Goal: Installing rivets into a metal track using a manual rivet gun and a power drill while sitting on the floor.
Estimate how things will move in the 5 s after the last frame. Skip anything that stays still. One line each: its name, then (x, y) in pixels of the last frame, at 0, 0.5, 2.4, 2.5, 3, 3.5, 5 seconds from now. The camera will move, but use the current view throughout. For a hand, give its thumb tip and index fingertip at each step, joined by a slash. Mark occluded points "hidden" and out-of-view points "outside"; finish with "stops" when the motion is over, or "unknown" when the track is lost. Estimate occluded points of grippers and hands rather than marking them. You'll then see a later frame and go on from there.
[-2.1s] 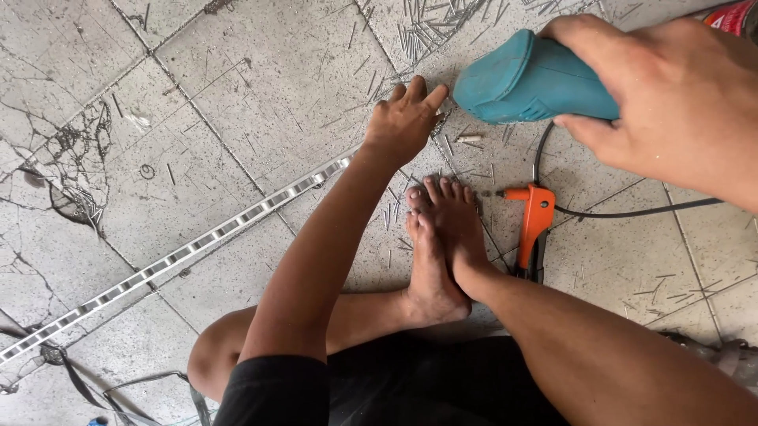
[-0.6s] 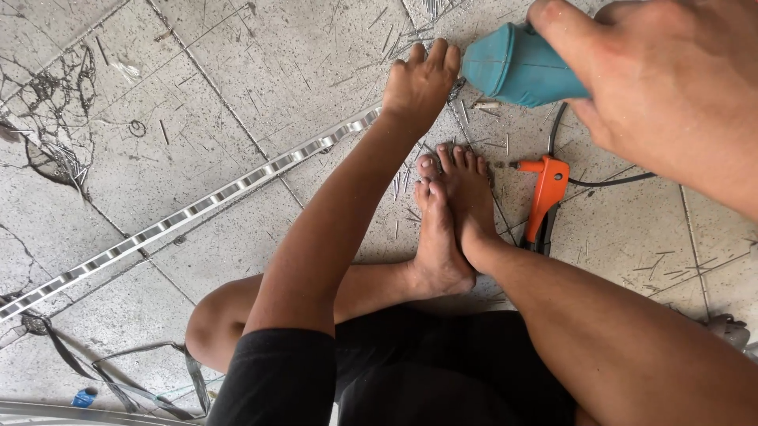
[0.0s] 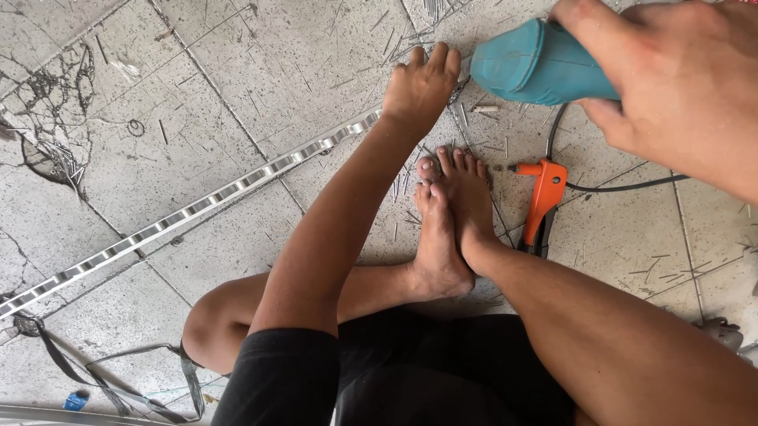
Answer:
teal power drill: (545, 64) (643, 53) (675, 127) stops
orange and black rivet gun: (542, 204) (542, 204) (552, 101) (574, 123) (557, 148) (541, 140) (544, 81)
left hand: (432, 83)/(438, 61) (427, 87)/(437, 60) (605, 80)/(585, 43) (620, 94)/(605, 56) (593, 117)/(575, 97) (543, 141)/(517, 111) (539, 49)/(542, 54)

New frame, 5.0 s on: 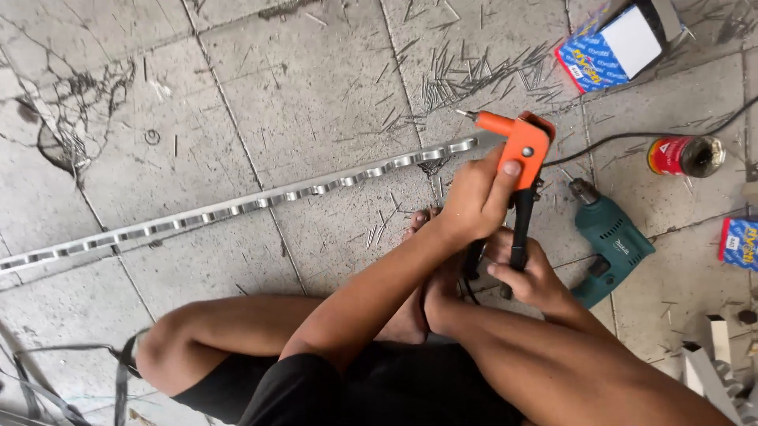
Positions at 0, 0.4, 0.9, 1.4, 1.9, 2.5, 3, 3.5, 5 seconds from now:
orange and black rivet gun: (516, 183) (489, 206) (484, 194) (493, 179) (493, 188) (491, 194) (487, 187) (484, 189) (493, 190)
left hand: (515, 169)/(517, 170) (444, 198)/(429, 165) (438, 200)/(426, 164) (430, 204)/(428, 158) (486, 149)/(491, 161) (450, 155)/(490, 173) (439, 149)/(486, 167) (437, 148)/(484, 167) (439, 138)/(485, 159)
right hand: (486, 266)/(481, 256) (508, 236)/(497, 255) (515, 231)/(518, 239) (530, 213)/(536, 221) (504, 238)/(521, 240) (508, 242)/(520, 238) (506, 239)/(519, 229) (501, 243)/(516, 243) (516, 253)/(532, 254)

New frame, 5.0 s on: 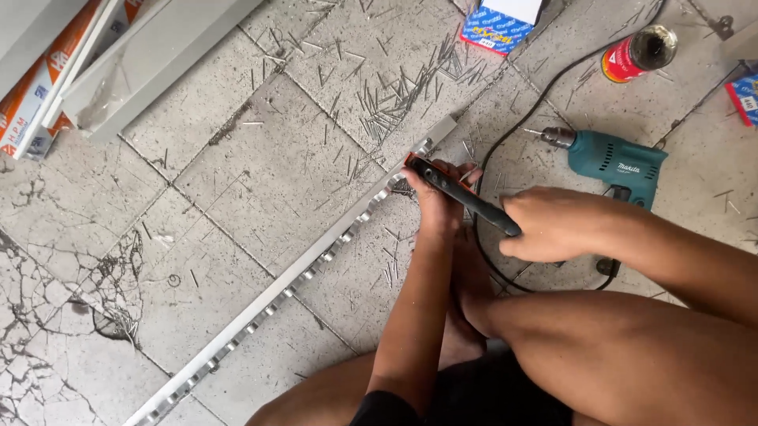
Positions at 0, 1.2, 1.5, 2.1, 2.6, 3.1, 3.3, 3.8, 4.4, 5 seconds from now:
teal power drill: (618, 163) (618, 163) (618, 163) (618, 163) (620, 164) (610, 151) (627, 130) (478, 169) (471, 172) (449, 167)
orange and black rivet gun: (458, 194) (460, 191) (463, 185) (544, 209) (534, 213) stops
long metal track with wavy strip: (275, 292) (275, 292) (275, 292) (340, 223) (314, 234) (259, 283) (261, 291) (250, 296) stops
left hand: (392, 169)/(442, 169) (400, 163)/(447, 161) (405, 149)/(444, 149) (398, 184)/(391, 164) (388, 187)/(386, 167) (387, 182)/(377, 172) (393, 182)/(376, 173) (390, 180)/(374, 175) (386, 182)/(374, 172) (396, 181)/(375, 172)
right hand: (507, 241)/(524, 234) (493, 235)/(503, 218) (495, 220)/(503, 216) (551, 259)/(571, 242) (652, 181)/(666, 180) (617, 178)/(604, 172) (633, 170)/(649, 129) (519, 191)/(489, 143) (519, 192)/(481, 145) (490, 189)/(448, 141)

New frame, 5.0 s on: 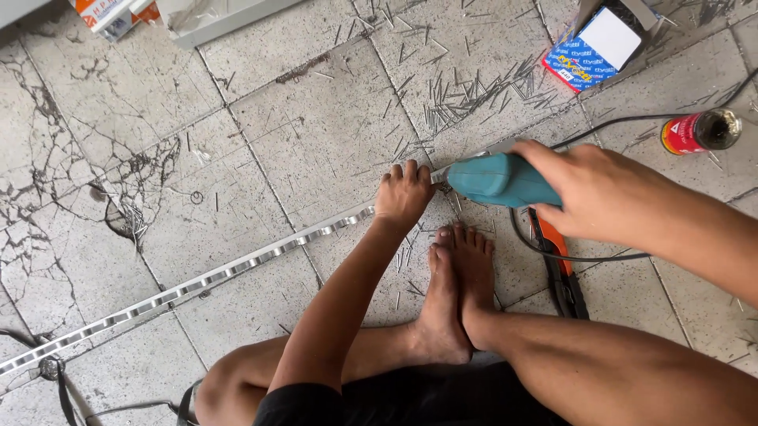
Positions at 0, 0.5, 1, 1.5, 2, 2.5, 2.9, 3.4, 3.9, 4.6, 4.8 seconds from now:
teal power drill: (503, 180) (477, 173) (472, 173) (471, 176) (469, 182) (469, 185) (470, 186) (537, 166) (668, 208) stops
orange and black rivet gun: (555, 258) (555, 258) (555, 258) (555, 258) (555, 258) (555, 258) (555, 258) (555, 258) (555, 258) (541, 227) (561, 210)
long metal track with wavy strip: (263, 254) (263, 256) (264, 252) (265, 253) (264, 252) (265, 252) (268, 253) (267, 250) (294, 234) (280, 227) (280, 227)
left hand: (435, 185)/(418, 172) (421, 188)/(418, 170) (428, 184)/(420, 173) (425, 183)/(418, 173) (423, 181)/(419, 172) (426, 182)/(419, 172) (428, 184)/(420, 171) (433, 182)/(420, 170) (432, 171)/(424, 157) (457, 215)/(445, 181) (340, 283)/(297, 236)
right hand: (545, 207)/(519, 152) (526, 190)/(503, 148) (530, 190)/(501, 142) (534, 198)/(504, 148) (535, 201)/(502, 150) (539, 204)/(503, 153) (538, 200)/(498, 155) (598, 194)/(572, 130) (676, 228)/(661, 225) (533, 244)/(552, 208) (549, 229)/(560, 208)

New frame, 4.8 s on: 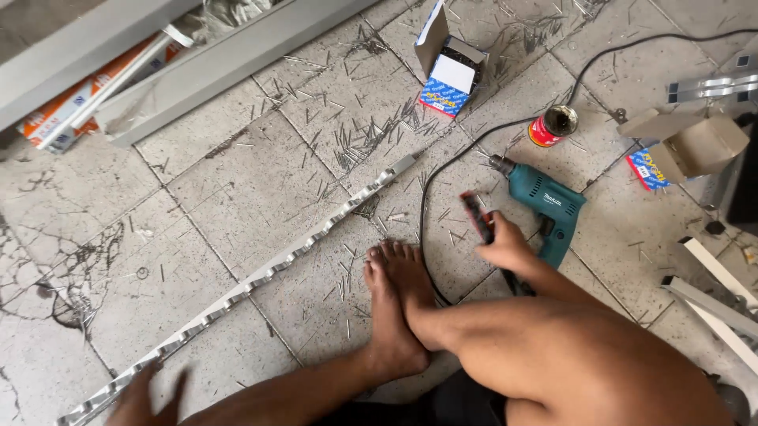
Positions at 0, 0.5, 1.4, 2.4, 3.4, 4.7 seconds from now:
orange and black rivet gun: (488, 233) (521, 152) (564, 180) (557, 188) (346, 118) (320, 280)
left hand: (298, 338)/(254, 305) (413, 330)/(384, 259) (408, 294)/(374, 253) (408, 358)/(379, 270) (418, 285)/(420, 290) (396, 277)/(407, 264)
right hand: (483, 251)/(486, 231) (513, 137)/(513, 106) (549, 151)/(540, 110) (545, 166)/(534, 125) (390, 129)/(365, 119) (442, 51)/(445, 57)

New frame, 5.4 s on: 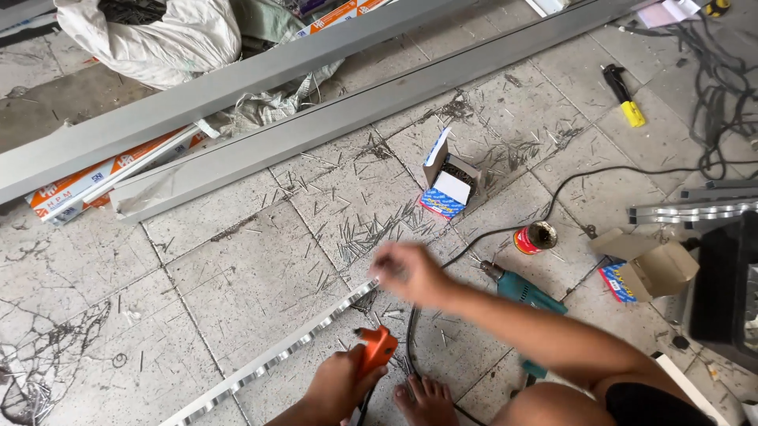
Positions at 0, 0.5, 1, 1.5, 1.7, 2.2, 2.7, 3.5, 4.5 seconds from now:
orange and black rivet gun: (370, 361) (376, 369) (372, 367) (374, 372) (375, 372) (349, 343) (356, 298) (421, 344) (420, 346)
long metal track with wavy strip: (243, 375) (243, 375) (243, 375) (243, 375) (243, 375) (243, 375) (243, 375) outside outside
small silver rivet: hidden hidden hidden (362, 324) (363, 322) (324, 303) (324, 259) hidden hidden
left hand: (381, 374)/(364, 373) (389, 367)/(372, 367) (378, 372)/(359, 370) (378, 378)/(363, 377) (380, 376)/(365, 375) (361, 332)/(353, 344) (365, 294)/(346, 303) (362, 369)/(337, 327) (361, 360)/(354, 342)
right hand: (378, 270)/(381, 266) (359, 331)/(336, 326) (362, 329)/(338, 321) (367, 329)/(348, 315) (369, 328)/(351, 314) (395, 363)/(378, 299) (388, 346)/(383, 347) (450, 354)/(445, 374) (445, 366)/(452, 369)

